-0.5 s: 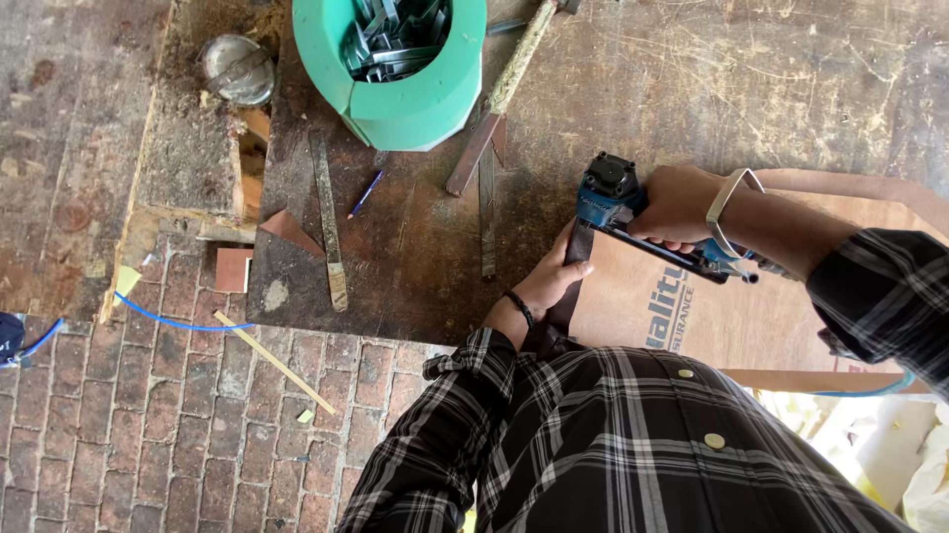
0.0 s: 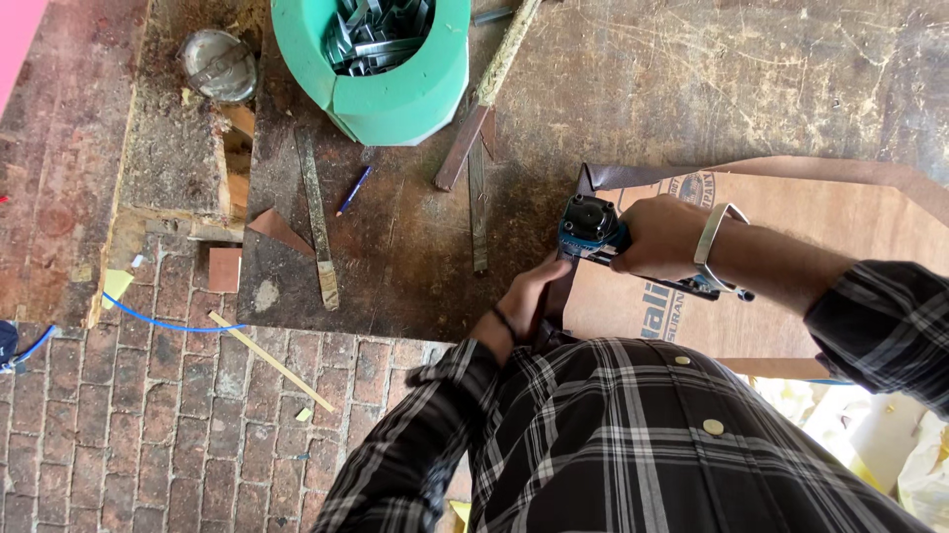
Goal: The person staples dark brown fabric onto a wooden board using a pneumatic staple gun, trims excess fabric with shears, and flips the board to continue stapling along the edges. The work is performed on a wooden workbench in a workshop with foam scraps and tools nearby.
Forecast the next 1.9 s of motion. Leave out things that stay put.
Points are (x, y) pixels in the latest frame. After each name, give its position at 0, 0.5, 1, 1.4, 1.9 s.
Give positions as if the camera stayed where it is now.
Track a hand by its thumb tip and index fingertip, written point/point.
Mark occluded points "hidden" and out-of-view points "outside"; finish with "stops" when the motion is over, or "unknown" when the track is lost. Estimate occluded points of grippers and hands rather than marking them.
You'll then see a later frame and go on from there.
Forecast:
blue pneumatic staple gun: (623, 241) (659, 250) (638, 286) (722, 251) (732, 240)
wooden board with brown fabric edging: (756, 269) (771, 267) (781, 260) (774, 246) (813, 236)
left hand: (572, 272)/(573, 242) (586, 278)/(580, 244) (580, 258)/(577, 248) (555, 256)/(549, 245) (669, 269)/(665, 188)
right hand: (614, 263)/(633, 260) (639, 268)/(661, 275) (645, 313)/(650, 262) (702, 266)/(700, 247) (721, 247)/(696, 221)

